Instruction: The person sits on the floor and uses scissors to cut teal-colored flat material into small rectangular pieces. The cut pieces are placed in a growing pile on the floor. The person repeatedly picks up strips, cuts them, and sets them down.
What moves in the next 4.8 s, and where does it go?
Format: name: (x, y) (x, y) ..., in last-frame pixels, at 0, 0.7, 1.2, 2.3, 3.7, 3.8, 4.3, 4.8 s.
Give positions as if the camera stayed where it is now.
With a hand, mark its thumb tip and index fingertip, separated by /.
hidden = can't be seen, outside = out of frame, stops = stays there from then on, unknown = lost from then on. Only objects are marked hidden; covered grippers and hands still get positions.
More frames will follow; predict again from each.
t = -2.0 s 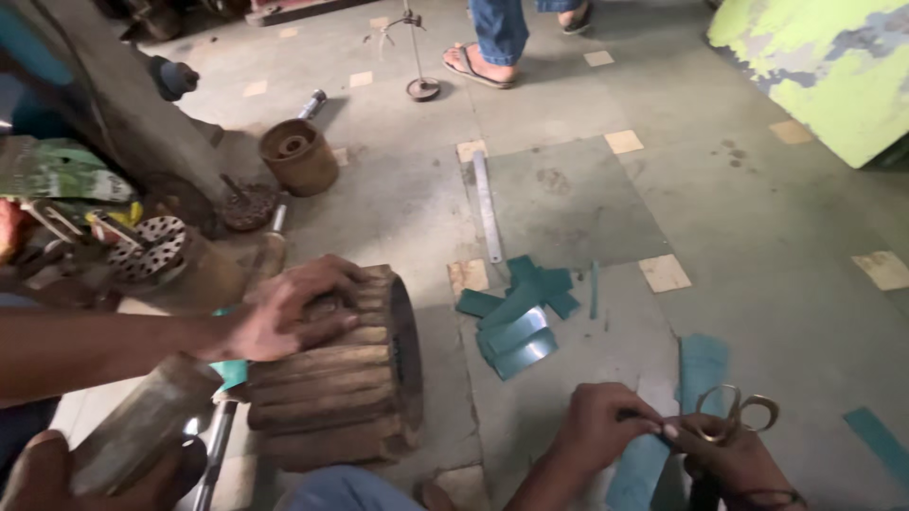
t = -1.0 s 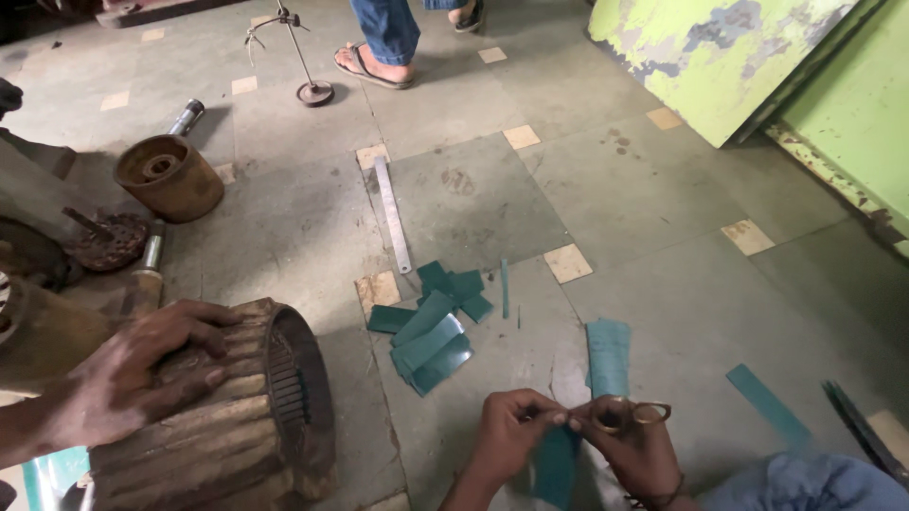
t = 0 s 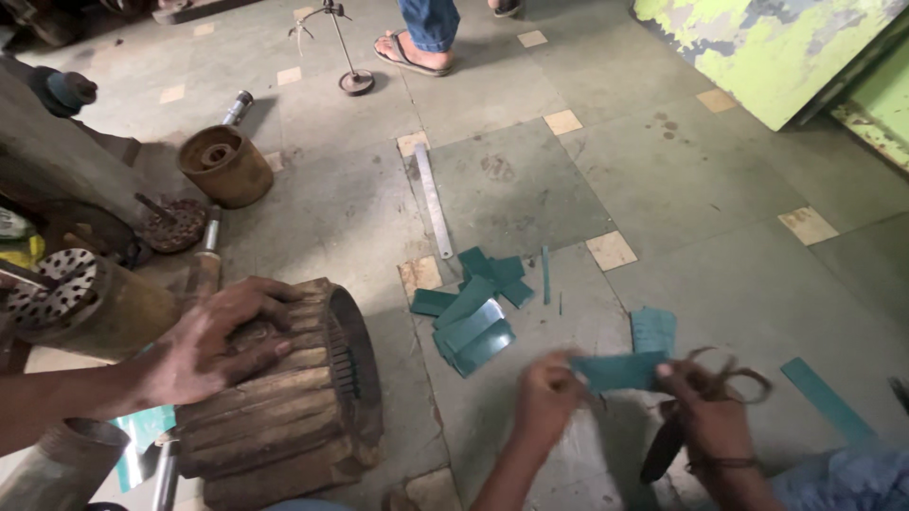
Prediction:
brass-handled scissors: (703, 400) (661, 404) (661, 403) (647, 408) (615, 406) (604, 412) (607, 372) (608, 402)
teal strip: (619, 372) (616, 439) (613, 446) (611, 457) (526, 400) (521, 403) (517, 402) (536, 408)
left hand: (587, 381)/(582, 356) (598, 394)/(595, 384) (606, 395)/(602, 393) (604, 409)/(599, 403) (571, 423)/(565, 408) (568, 418)/(558, 405) (558, 428)/(554, 408) (551, 380)/(518, 361)
right hand: (665, 376)/(662, 377) (620, 386)/(629, 394) (617, 399)/(613, 397) (618, 412)/(616, 409) (581, 400)/(584, 386) (580, 413)/(581, 396) (567, 369)/(569, 354) (575, 401)/(570, 387)

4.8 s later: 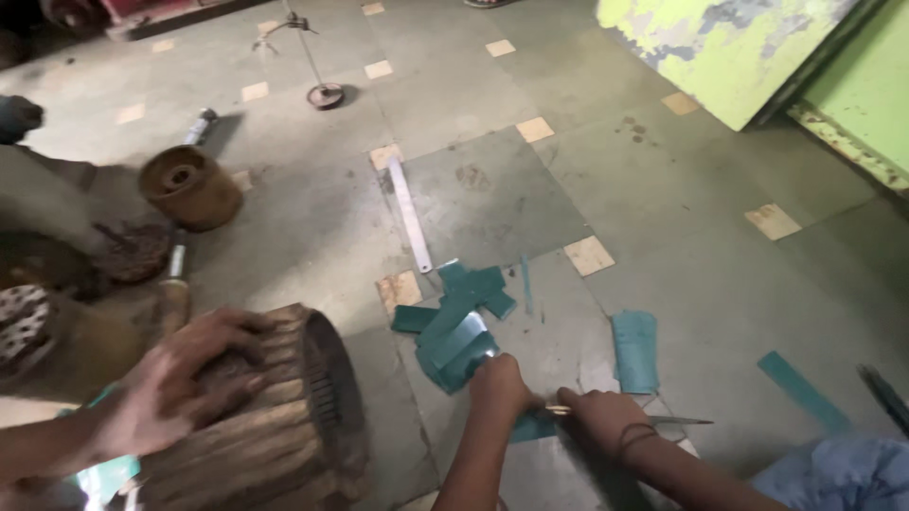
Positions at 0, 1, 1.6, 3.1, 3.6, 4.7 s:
brass-handled scissors: (604, 414) (600, 497) (615, 448) (594, 396) (599, 387) (582, 367)
teal strip: (531, 426) (534, 430) (556, 407) (535, 383) hidden (507, 378)
left hand: (545, 396)/(510, 378) (554, 417)/(522, 394) (541, 385)/(530, 370) (540, 362)/(520, 328) (539, 364)/(521, 327) (542, 417)/(542, 388)
right hand: (570, 416)/(564, 401) (593, 498)/(583, 484) (586, 437)/(589, 440) (571, 398)/(580, 384) (570, 385)/(570, 374) (552, 364)/(555, 355)

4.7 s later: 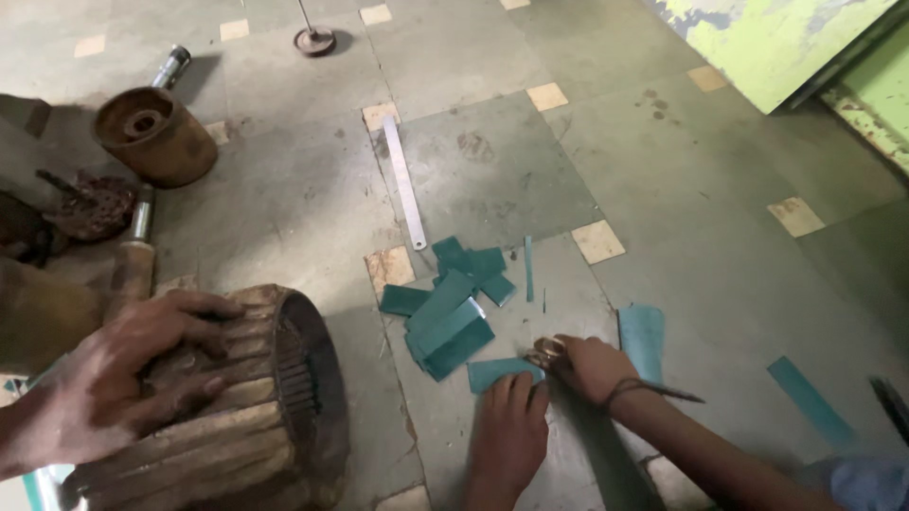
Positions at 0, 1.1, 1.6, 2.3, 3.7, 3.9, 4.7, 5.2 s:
brass-handled scissors: (585, 366) (660, 453) (674, 489) (628, 493) (686, 431) (683, 435) (675, 437) (691, 439)
teal strip: (504, 375) (464, 369) stops
teal strip: hidden hidden (653, 357) (661, 370) (612, 479) (615, 481) (610, 479) (610, 443)
left hand: (539, 419)/(541, 388) (532, 363)/(549, 352) (644, 358)/(638, 306) (638, 328)/(638, 320) (600, 427)/(601, 412) (603, 426)/(605, 411) (604, 425)/(606, 415) (596, 404)/(607, 400)
right hand: (552, 362)/(556, 350) (638, 455)/(628, 447) (597, 488)/(582, 478) (611, 495)/(592, 476) (627, 420)/(619, 415) (628, 423)/(620, 417) (630, 424)/(623, 416) (638, 415)/(632, 406)

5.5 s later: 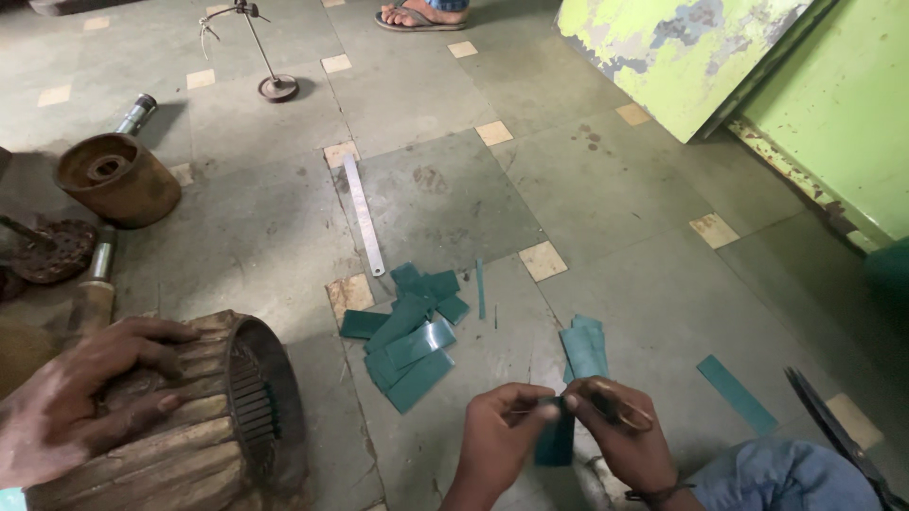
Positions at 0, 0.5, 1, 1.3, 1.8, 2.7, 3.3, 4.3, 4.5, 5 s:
brass-handled scissors: (614, 412) (610, 411) (606, 410) (606, 421) (613, 412) (602, 422) (598, 426) (581, 409) (561, 415) (556, 408)
teal strip: (554, 431) (519, 377) (556, 456) (540, 455) (544, 464) (548, 465) (547, 468) (465, 402) stops
left hand: (549, 412)/(552, 399) (469, 363)/(475, 366) (544, 408)/(546, 401) (537, 411)/(547, 403) (549, 415)/(551, 406) (547, 416)/(549, 404) (543, 420)/(547, 411) (501, 434)/(505, 424) (498, 454)/(505, 425) (500, 443)/(501, 415)
right hand: (568, 401)/(570, 404) (565, 396)/(568, 396) (558, 405)/(559, 405) (562, 409)/(562, 413) (562, 417)/(563, 420) (566, 416)/(558, 408) (563, 419)/(559, 412) (562, 392)/(559, 388) (536, 409)/(537, 395) (525, 411)/(522, 402)

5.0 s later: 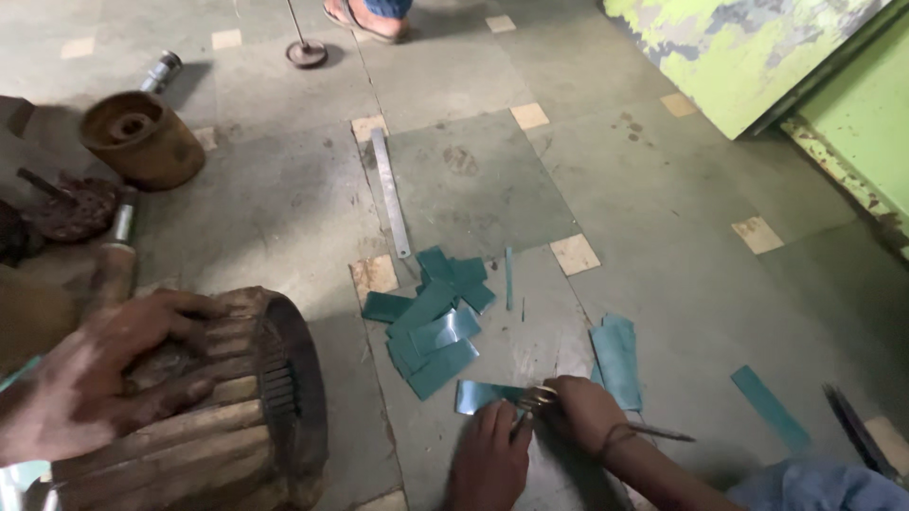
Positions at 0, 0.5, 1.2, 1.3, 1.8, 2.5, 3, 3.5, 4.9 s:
brass-handled scissors: (582, 412) (574, 402) (539, 473) outside (561, 494) (629, 422) (590, 421) stops
teal strip: (491, 397) (487, 400) (512, 411) (514, 413) (518, 402) (552, 416) (551, 442) (507, 396) (508, 413)
left hand: (523, 443)/(525, 415) (522, 438)/(526, 424) (526, 391)/(494, 369) (528, 391)/(501, 366) (531, 392)/(511, 384) (528, 411)/(524, 416) (550, 431)/(534, 410) (537, 385)/(527, 376) (537, 436)/(535, 407)
right hand: (549, 412)/(546, 402) (539, 401)/(544, 387) (524, 485)/(516, 468) outside/(510, 501) (543, 495)/(538, 489) (591, 408)/(592, 396) (566, 429)/(566, 406) (572, 406)/(578, 400) (562, 414)/(556, 391)

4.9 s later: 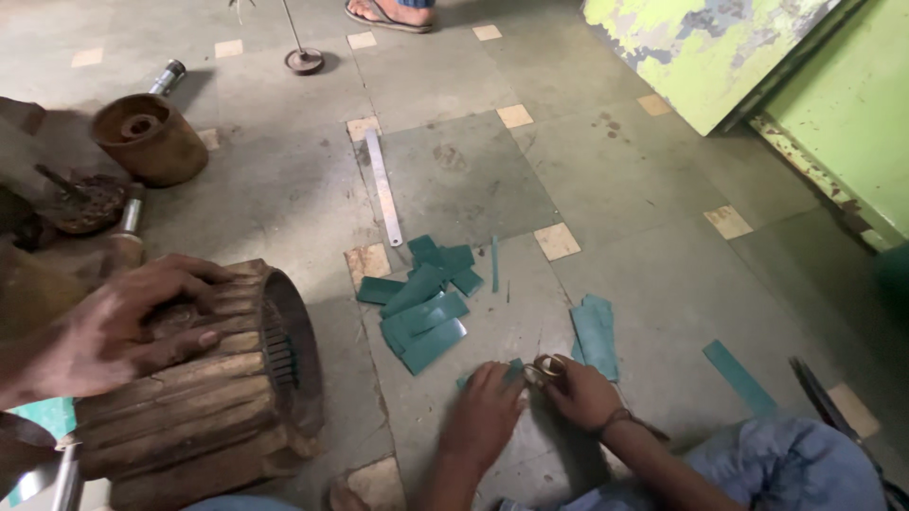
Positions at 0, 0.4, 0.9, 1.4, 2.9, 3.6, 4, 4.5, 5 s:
brass-handled scissors: (568, 386) (567, 374) (557, 354) (557, 419) (580, 418) (594, 386) (611, 385) (619, 398) (616, 398)
teal strip: (493, 378) (489, 381) (486, 378) hidden (382, 297) stops
teal strip: hidden hidden hidden hidden (562, 331) (546, 423) (553, 426) (556, 433) (556, 434)
left hand: (521, 402)/(519, 376) (529, 412)/(528, 381) (522, 399)/(524, 387) (458, 305)/(463, 297) (533, 298)/(527, 291) (537, 387)/(538, 382) (549, 393)/(546, 385) (553, 403)/(557, 388) (554, 400)/(557, 391)
right hand: (544, 382)/(539, 361) (541, 378)/(540, 359) (535, 358)/(533, 332) (544, 419)/(541, 414) (558, 414)/(553, 407) (553, 392)/(554, 385) (570, 396)/(567, 389) (574, 404)/(572, 395) (573, 405)/(570, 397)

